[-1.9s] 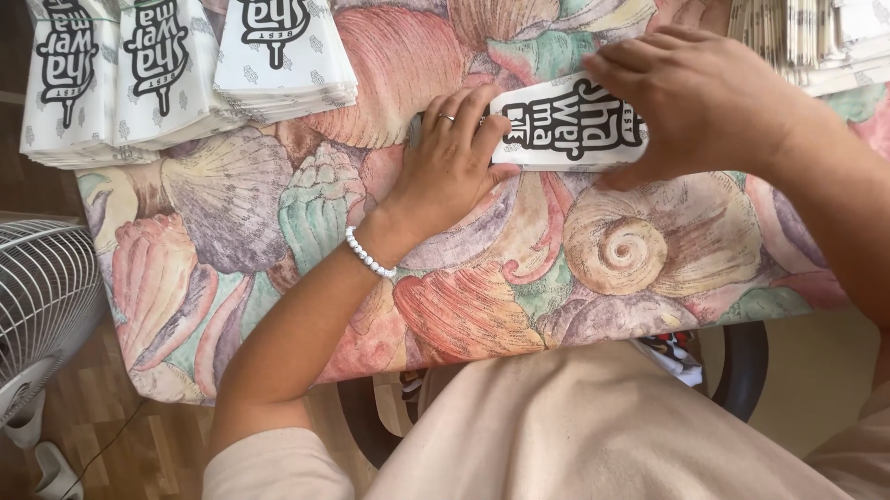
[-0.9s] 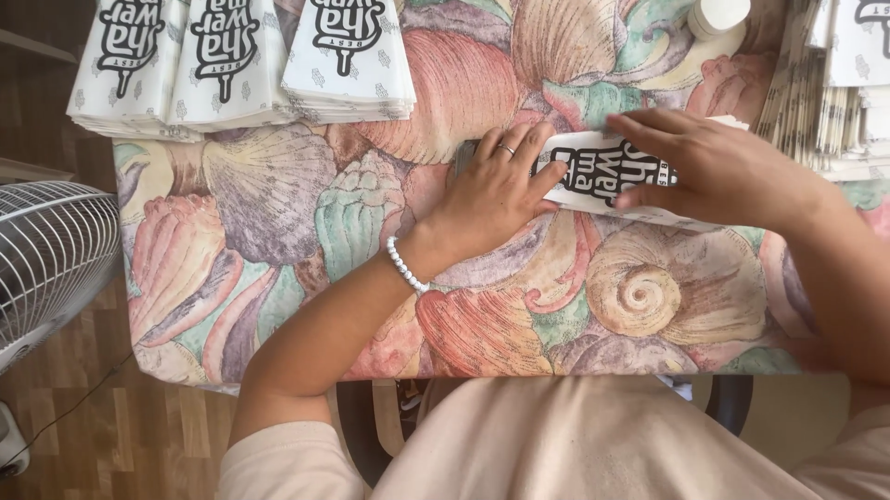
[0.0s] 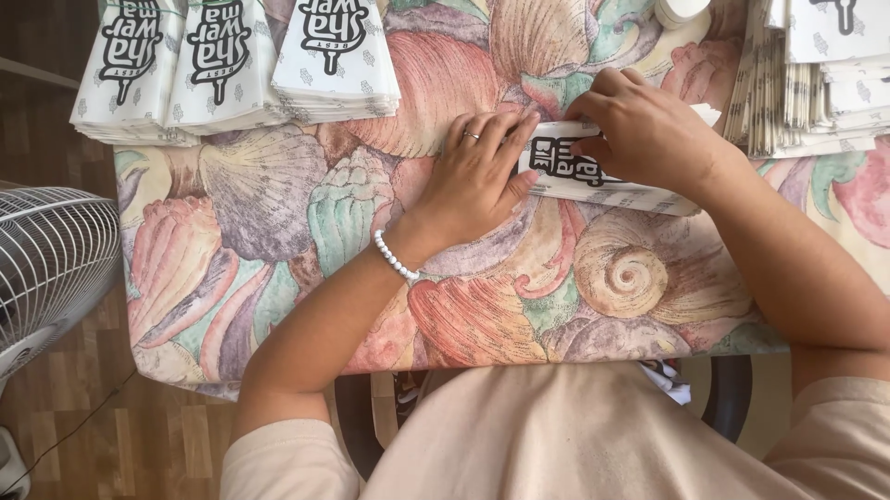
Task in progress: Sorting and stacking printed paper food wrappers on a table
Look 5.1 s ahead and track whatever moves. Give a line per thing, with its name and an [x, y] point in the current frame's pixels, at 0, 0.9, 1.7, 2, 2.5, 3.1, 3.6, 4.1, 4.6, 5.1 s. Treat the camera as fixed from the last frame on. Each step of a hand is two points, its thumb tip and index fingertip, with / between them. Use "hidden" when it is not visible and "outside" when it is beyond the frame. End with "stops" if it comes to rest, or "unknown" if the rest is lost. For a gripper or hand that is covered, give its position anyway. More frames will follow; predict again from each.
stack of printed paper wrappers: [573, 161] [497, 107] [530, 146] [530, 145] [506, 137] [560, 97] [572, 128] [566, 132] [538, 221] [524, 225]
banded bundle of printed paper wrappers: [335, 44] [335, 44] [335, 44] [335, 44] [335, 44] [335, 44] [352, 24] [375, 29] [420, 195] [365, 191]
red rubber band: hidden hidden outside outside outside outside outside [381, 48] [411, 126] [413, 123]
left hand: [537, 175]/[534, 114] [526, 131]/[512, 28] [529, 166]/[546, 104] [530, 164]/[537, 136] [525, 176]/[547, 117] unknown
right hand: [577, 146]/[572, 113] [500, 191]/[506, 176] [560, 105]/[593, 111] [555, 114]/[599, 101] [540, 165]/[571, 29] [576, 99]/[565, 80] [576, 107]/[549, 92] [572, 115]/[544, 105] [534, 197]/[509, 187] [502, 194]/[536, 189]

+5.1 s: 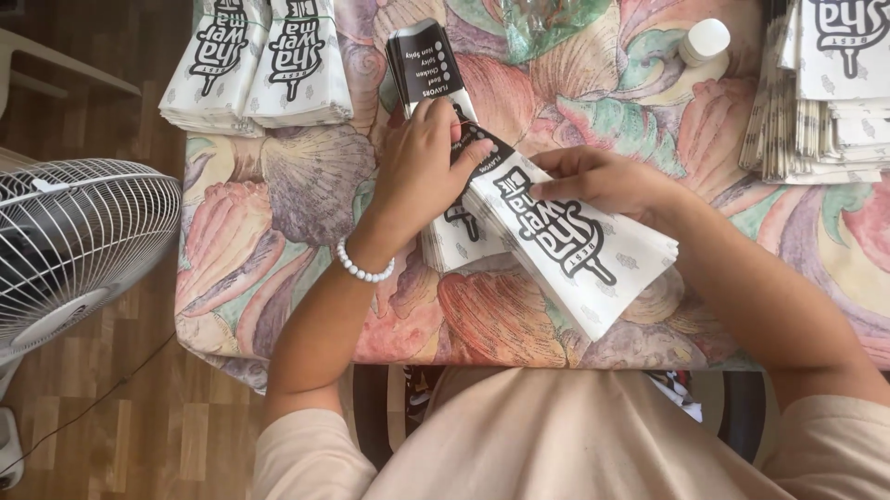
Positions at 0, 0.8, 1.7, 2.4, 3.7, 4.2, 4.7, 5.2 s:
stack of printed paper wrappers: [549, 222] [545, 202] [523, 190] [516, 111] [581, 123] [652, 131] [634, 124] [670, 101]
banded bundle of printed paper wrappers: [445, 146] [445, 146] [445, 146] hidden [453, 147] [498, 162] [494, 144] [496, 161]
red rubber band: [457, 125] [467, 114] hidden hidden [533, 158] [598, 86] [589, 93] [579, 79]
left hand: [490, 144]/[456, 142] [459, 124]/[455, 134] [493, 150]/[492, 155] [502, 153]/[500, 153] [424, 44]/[433, 64] [456, 35]/[463, 54] [477, 45]/[476, 29] [472, 41]/[478, 51]
right hand: [532, 193]/[563, 190] [537, 187]/[517, 141] [518, 169]/[517, 92] [529, 108]/[583, 28] [593, 121]/[581, 95] [628, 86]/[595, 46] [631, 79]/[606, 40] [633, 61]/[592, 40]

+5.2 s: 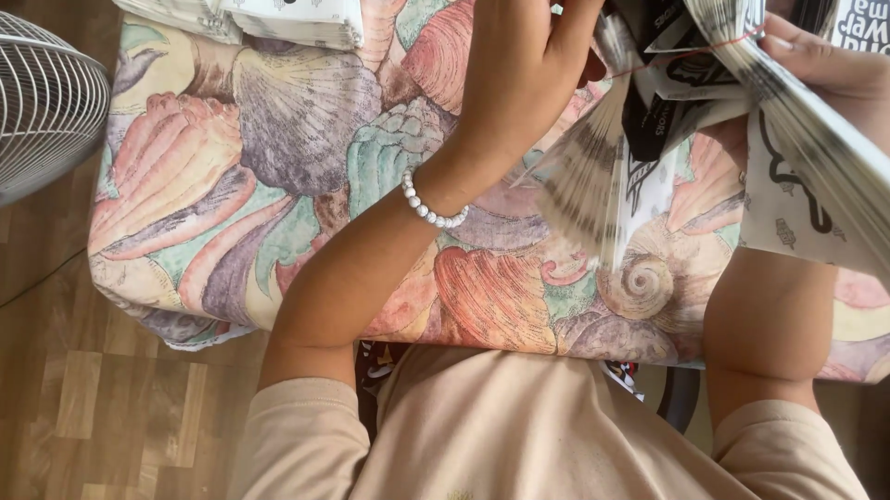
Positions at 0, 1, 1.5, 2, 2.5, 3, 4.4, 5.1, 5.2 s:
stack of printed paper wrappers: [779, 97] [855, 93] [827, 113] [744, 123] [776, 120] [648, 58] [572, 139] [550, 94] [555, 92]
banded bundle of printed paper wrappers: [619, 125] [659, 100] [632, 72] [587, 62] [523, 68] [558, 23] stops
red rubber band: [695, 50] hidden hidden hidden hidden hidden hidden outside outside
left hand: outside [640, 131]/outside [562, 83]/outside [549, 40]/[580, 0] [485, 88]/[497, 54] [662, 36]/outside outside outside outside
right hand: [757, 42]/[703, 9] [822, 24]/outside [826, 23]/[787, 13] [760, 82]/[708, 44] [809, 118]/[778, 32] [672, 55]/outside [579, 99]/[558, 65] [563, 58]/outside [568, 56]/outside

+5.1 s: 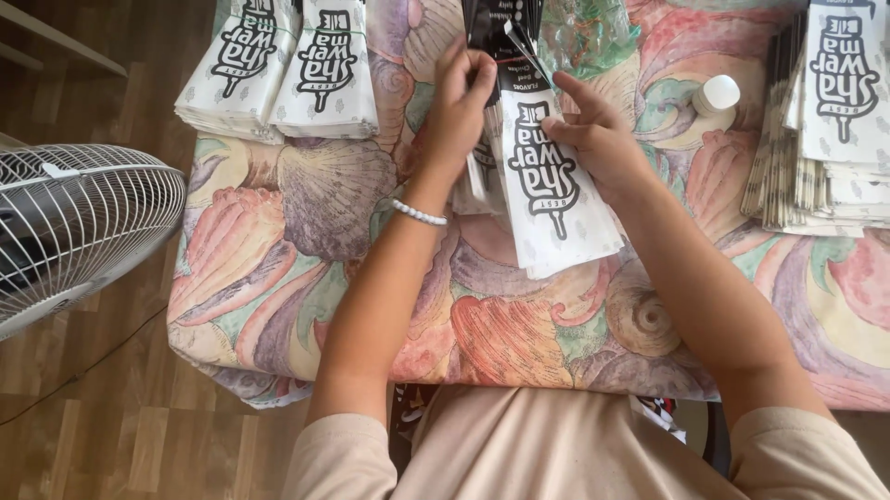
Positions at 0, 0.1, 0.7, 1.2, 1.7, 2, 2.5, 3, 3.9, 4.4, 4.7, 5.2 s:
stack of printed paper wrappers: [542, 156] [547, 154] [583, 136] [555, 176] [582, 153] [582, 148] [563, 151] [569, 153] [585, 160] [603, 174] [607, 190] [631, 158]
banded bundle of printed paper wrappers: [487, 118] [487, 118] [487, 118] [487, 118] [487, 118] [487, 118] [487, 118] [532, 133] [530, 162] [564, 159] [568, 165] [576, 153]
red rubber band: [503, 60] [512, 54] [505, 55] [499, 55] [537, 58] [512, 38] [503, 26] [515, 37] hidden hidden [595, 91] [588, 63]
left hand: [495, 66]/[495, 76] [492, 64]/[494, 62] [466, 52]/[469, 59] [498, 53]/[499, 59] [525, 67]/[524, 71] [524, 80]/[506, 58] [554, 79]/[494, 53] [578, 93]/[508, 59] [507, 81]/[491, 48] [573, 117]/[575, 84] [583, 146]/[601, 101] [574, 134]/[565, 124]
right hand: [548, 127]/[554, 75] [551, 126]/[557, 67] [592, 116]/[592, 35] [549, 147]/[547, 113] [573, 123]/[556, 112] [570, 123]/[553, 103] [563, 115]/[552, 93] [574, 106]/[578, 77] [588, 125]/[565, 87] [597, 141]/[571, 98] [594, 152]/[560, 119] [624, 119]/[616, 43]

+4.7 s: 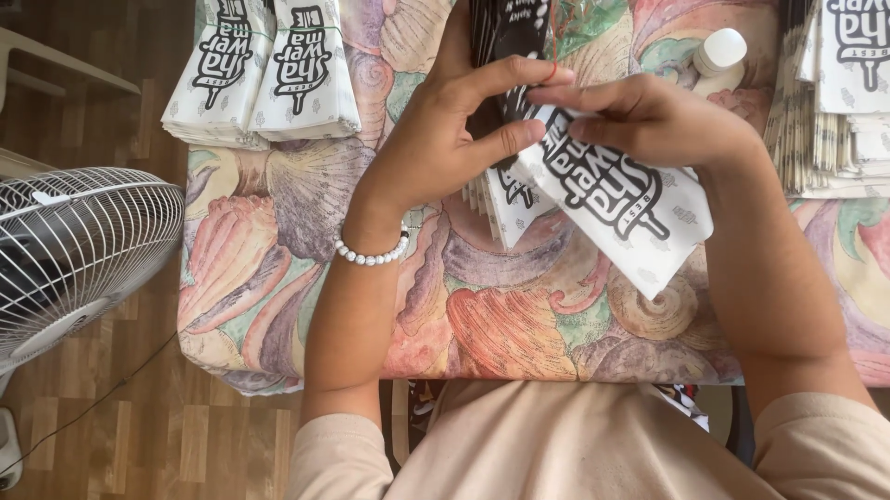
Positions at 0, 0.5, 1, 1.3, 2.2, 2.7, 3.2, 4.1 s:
stack of printed paper wrappers: [591, 169] [613, 134] [583, 133] [592, 132] [556, 131] [550, 93] [546, 77] [558, 65]
banded bundle of printed paper wrappers: [508, 156] [494, 145] [472, 143] [481, 135] [503, 139] hidden hidden hidden
red rubber band: [553, 67] [534, 38] [516, 21] [501, 24] [520, 29] [531, 75] [512, 68] hidden
left hand: [548, 128]/[561, 78] [530, 117]/[516, 108] [486, 82]/[506, 65] [465, 91]/[482, 85] [488, 69]/[511, 84] [525, 85]/[496, 85] [528, 80]/[497, 57] [557, 92]/[523, 66]
right hand: [574, 131]/[535, 98] [601, 91]/[586, 8] [570, 87]/outside [574, 80]/outside [561, 76]/[592, 97] [559, 78]/[580, 15] [572, 17]/outside [617, 63]/outside

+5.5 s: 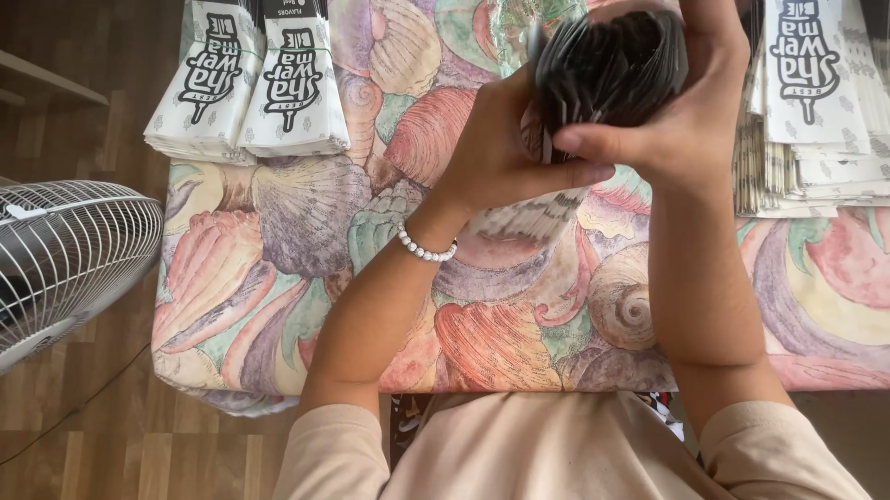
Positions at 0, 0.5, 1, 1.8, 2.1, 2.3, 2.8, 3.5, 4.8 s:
stack of printed paper wrappers: [584, 111] [531, 112] [498, 117] [497, 136] [503, 142] [509, 131] [501, 125] [504, 112] [505, 113]
red rubber band: hidden hidden [511, 123] [502, 142] hidden hidden hidden hidden hidden
left hand: [612, 173]/[592, 78] [585, 131]/[558, 108] [541, 136]/[482, 25] [545, 206]/[471, 131] [457, 144]/[463, 145] [491, 149]/[468, 101] [507, 144]/[462, 88] [501, 133]/[466, 124] [510, 135]/[459, 73]
right hand: [567, 153]/outside [609, 187]/outside [482, 201]/[474, 94] [489, 217]/[494, 100] [533, 146]/[517, 98] [526, 144]/[520, 123] [515, 142]/[504, 112] [532, 120]/[512, 90] [525, 126]/[512, 100]

